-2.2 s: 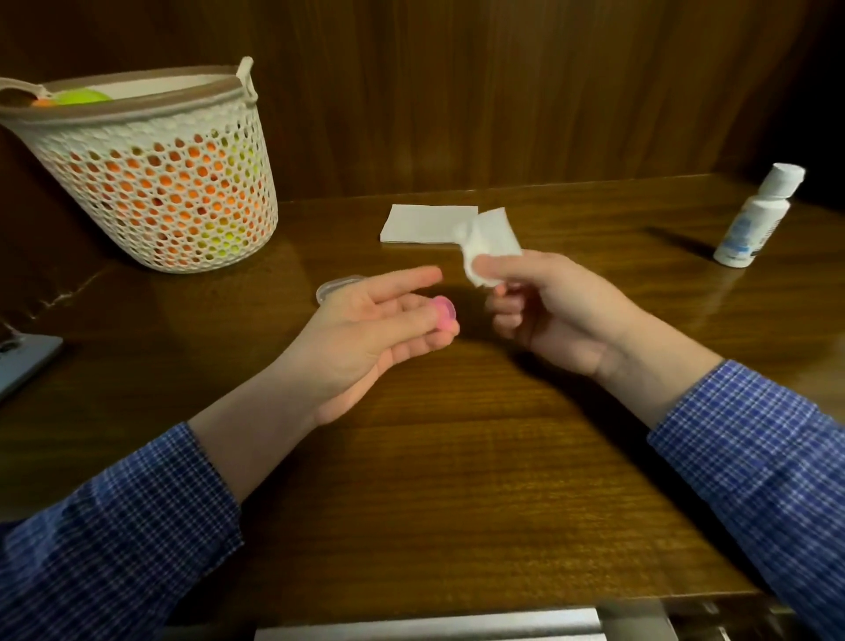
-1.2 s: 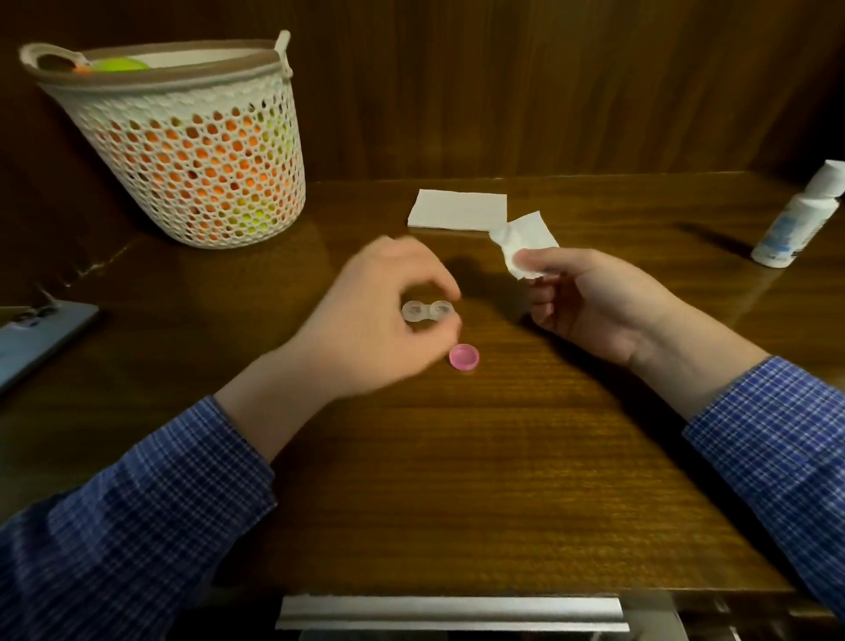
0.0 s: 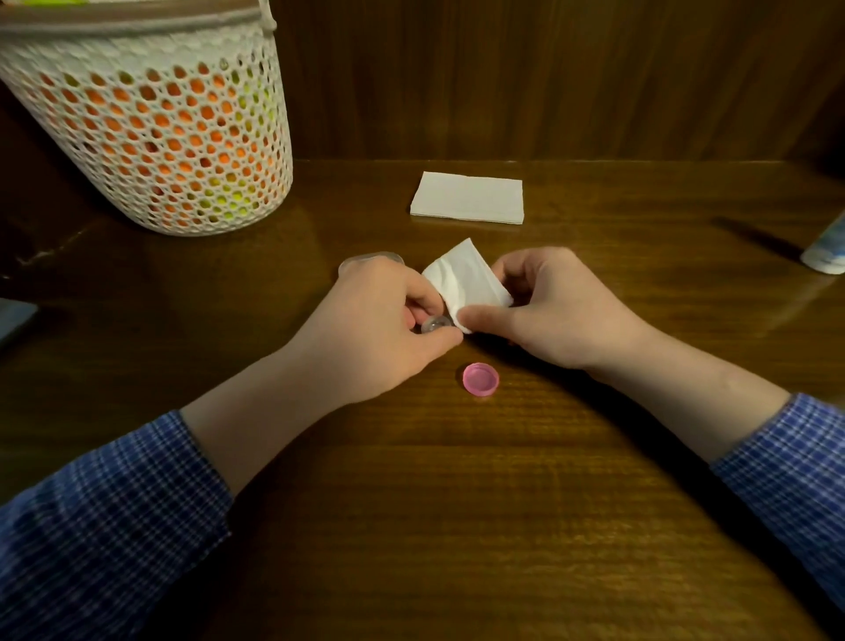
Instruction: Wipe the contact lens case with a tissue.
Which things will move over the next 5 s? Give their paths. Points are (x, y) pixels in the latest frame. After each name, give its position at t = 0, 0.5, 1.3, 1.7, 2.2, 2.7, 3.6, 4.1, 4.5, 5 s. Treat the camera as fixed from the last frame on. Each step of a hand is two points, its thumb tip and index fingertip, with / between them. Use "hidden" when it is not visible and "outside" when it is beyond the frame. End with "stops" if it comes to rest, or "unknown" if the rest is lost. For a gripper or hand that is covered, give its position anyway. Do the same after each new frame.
crumpled white tissue: (466, 280) (468, 275) (498, 254) (507, 255) (513, 274) (539, 235) (529, 251) (513, 253) (539, 232) (539, 236)
clear two-well contact lens case: (438, 322) (443, 322) (460, 288) (471, 295) (473, 270) (453, 248) (477, 272) (489, 292) (469, 253) (461, 264)
left hand: (463, 327)/(456, 312) (467, 332)/(458, 317) (467, 292)/(454, 256) (459, 316)/(465, 260) (463, 285)/(458, 231) (448, 278)/(437, 231) (475, 273)/(470, 279) (488, 291)/(493, 261) (455, 255)/(447, 241) (473, 271)/(451, 250)
right hand: (453, 309)/(475, 307) (447, 307)/(450, 290) (464, 276)/(458, 283) (461, 281)/(466, 294) (479, 273)/(469, 266) (493, 247)/(488, 223) (483, 259)/(476, 249) (491, 282)/(452, 279) (484, 258)/(483, 230) (477, 262)/(499, 244)

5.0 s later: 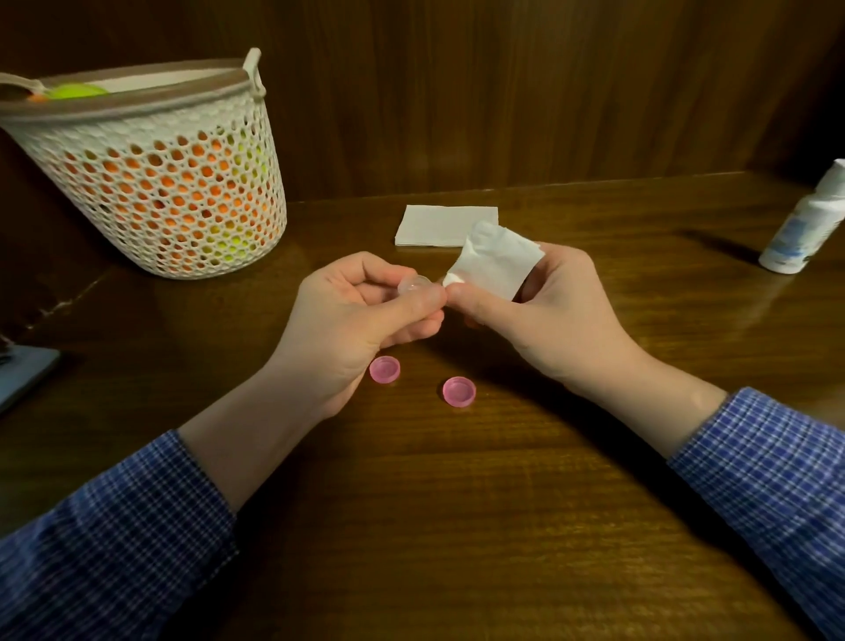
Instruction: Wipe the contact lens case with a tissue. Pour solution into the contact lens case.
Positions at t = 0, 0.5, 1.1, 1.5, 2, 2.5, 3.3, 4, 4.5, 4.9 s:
crumpled white tissue: (495, 260) (513, 256) (436, 224) (428, 226) stops
pink lens case cap: (458, 391) (458, 391) (458, 391) (458, 391) (458, 391) (458, 391) (458, 391) (350, 368) hidden hidden
pink lens case cap: (384, 370) (384, 370) (384, 370) (384, 370) (384, 370) hidden hidden (339, 354) hidden hidden
clear two-well contact lens case: (428, 289) (442, 310) (434, 330) stops
white flip-top solution bottle: (805, 225) (805, 225) (805, 225) (805, 225) (805, 225) (783, 214) (540, 258) (541, 271) (484, 328) (479, 334)
left hand: (437, 295)/(424, 277) (448, 321)/(437, 295) (449, 310)/(429, 298) (479, 302)/(477, 297) (710, 338)/(713, 331) (557, 301)/(568, 289) (486, 387)/(475, 350) (378, 363)/(376, 356) (422, 249)/(438, 259) (423, 257)/(435, 283)
right hand: (444, 286)/(463, 269) (484, 281)/(493, 260) (452, 198)/(475, 194) (580, 261)/(582, 259) (817, 228)/outside (750, 224)/(786, 207) (530, 234)/(495, 251) (531, 244)/(495, 260) (461, 295)/(428, 342) (455, 292)/(448, 341)

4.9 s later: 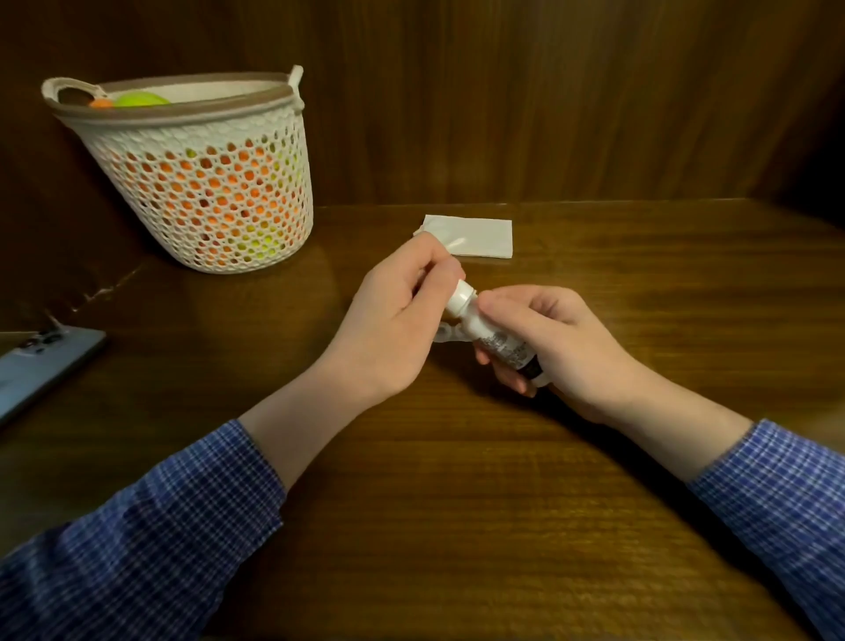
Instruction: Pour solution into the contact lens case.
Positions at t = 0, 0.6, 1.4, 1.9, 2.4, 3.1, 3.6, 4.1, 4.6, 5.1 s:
clear two-well contact lens case: (452, 333) (452, 333) (452, 333) (455, 350) (467, 362) (489, 392) stops
white flip-top solution bottle: (496, 333) (510, 324) (548, 269) (537, 273) (534, 286) (524, 314) (532, 315) stops
left hand: (449, 262)/(458, 286) (429, 261)/(456, 270) (457, 339)/(461, 281) (472, 351)/(474, 292) (478, 368)/(478, 315) (501, 409)/(498, 328) (498, 404)/(497, 327) stops
right hand: (477, 294)/(469, 338) (491, 289)/(461, 310) (549, 250)/(518, 261) (536, 253)/(511, 265) (527, 263)/(517, 276) (497, 311)/(500, 324) (504, 325)/(506, 331) (505, 320)/(506, 340) stops

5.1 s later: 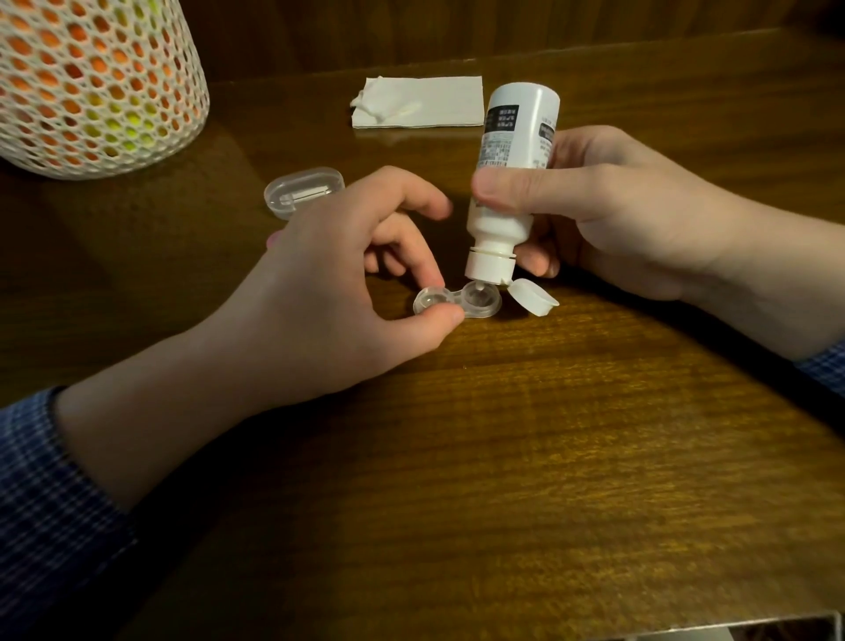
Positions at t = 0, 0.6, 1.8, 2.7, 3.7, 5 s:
clear two-well contact lens case: (457, 301) (455, 297) (448, 290) (448, 290) (449, 287) (451, 283)
white flip-top solution bottle: (511, 178) (515, 169) (515, 168) stops
left hand: (469, 312)/(459, 207) (469, 310)/(460, 203) (459, 301)/(449, 203) (458, 302)/(453, 204) (460, 295)/(450, 206) (459, 287)/(444, 203)
right hand: (477, 194)/(480, 222) (478, 183)/(479, 210) (474, 180)/(476, 197) (479, 177)/(477, 201) (479, 162)/(482, 195) (480, 163)/(484, 184)

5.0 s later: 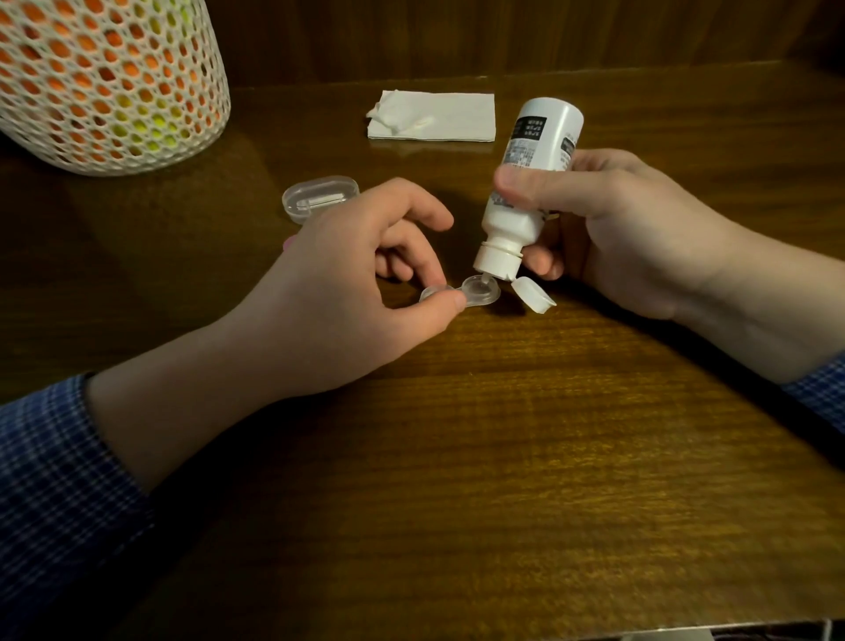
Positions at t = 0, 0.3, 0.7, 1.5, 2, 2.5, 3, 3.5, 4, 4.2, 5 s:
clear two-well contact lens case: (459, 292) (460, 292) (459, 295) (460, 292) (459, 294) (460, 295) (459, 294) (459, 295) (460, 296) (461, 295) (499, 308)
white flip-top solution bottle: (529, 182) (530, 183) (539, 171) (530, 182) (530, 180) (529, 182) (529, 181) (531, 181) (532, 180) (541, 170) (566, 153)
left hand: (467, 296)/(456, 216) (469, 297)/(461, 219) (466, 300)/(458, 219) (468, 298)/(458, 223) (467, 299)/(457, 226) (466, 298)/(458, 227) (466, 300)/(458, 223) (468, 299)/(460, 225) (465, 302)/(460, 228) (476, 311)/(470, 227) (504, 331)/(502, 218)
right hand: (493, 181)/(495, 200) (494, 183)/(495, 202) (500, 163)/(499, 197) (491, 180)/(498, 197) (492, 176)/(494, 199) (493, 181)/(498, 199) (492, 178)/(499, 198) (492, 178)/(495, 198) (494, 169)/(491, 198) (502, 151)/(497, 186) (538, 123)/(534, 158)

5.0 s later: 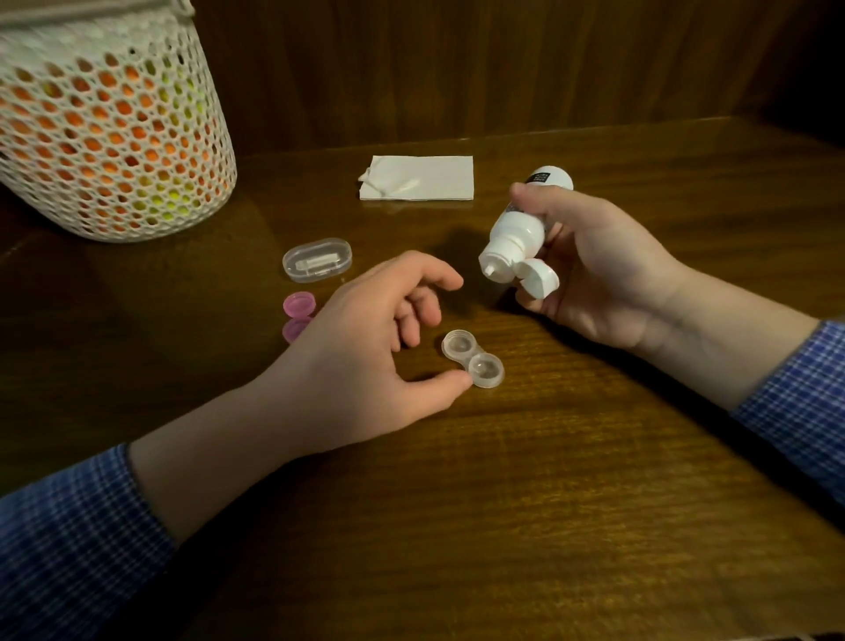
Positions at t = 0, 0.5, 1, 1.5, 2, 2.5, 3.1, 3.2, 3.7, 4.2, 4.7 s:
clear two-well contact lens case: (473, 358) (470, 350) (455, 344) stops
white flip-top solution bottle: (527, 221) (524, 226) (505, 251) stops
left hand: (477, 380)/(473, 280) (469, 358)/(471, 272) (459, 356)/(458, 277) (460, 354)/(455, 281) (458, 356)/(456, 283) (458, 357)/(459, 285) (459, 357)/(455, 281) (460, 356)/(455, 280) (458, 353)/(453, 281) stops
right hand: (501, 196)/(500, 225) (500, 202)/(497, 227) (468, 251)/(474, 266) (466, 255)/(476, 269) (465, 254)/(473, 267) (467, 254)/(474, 264) stops

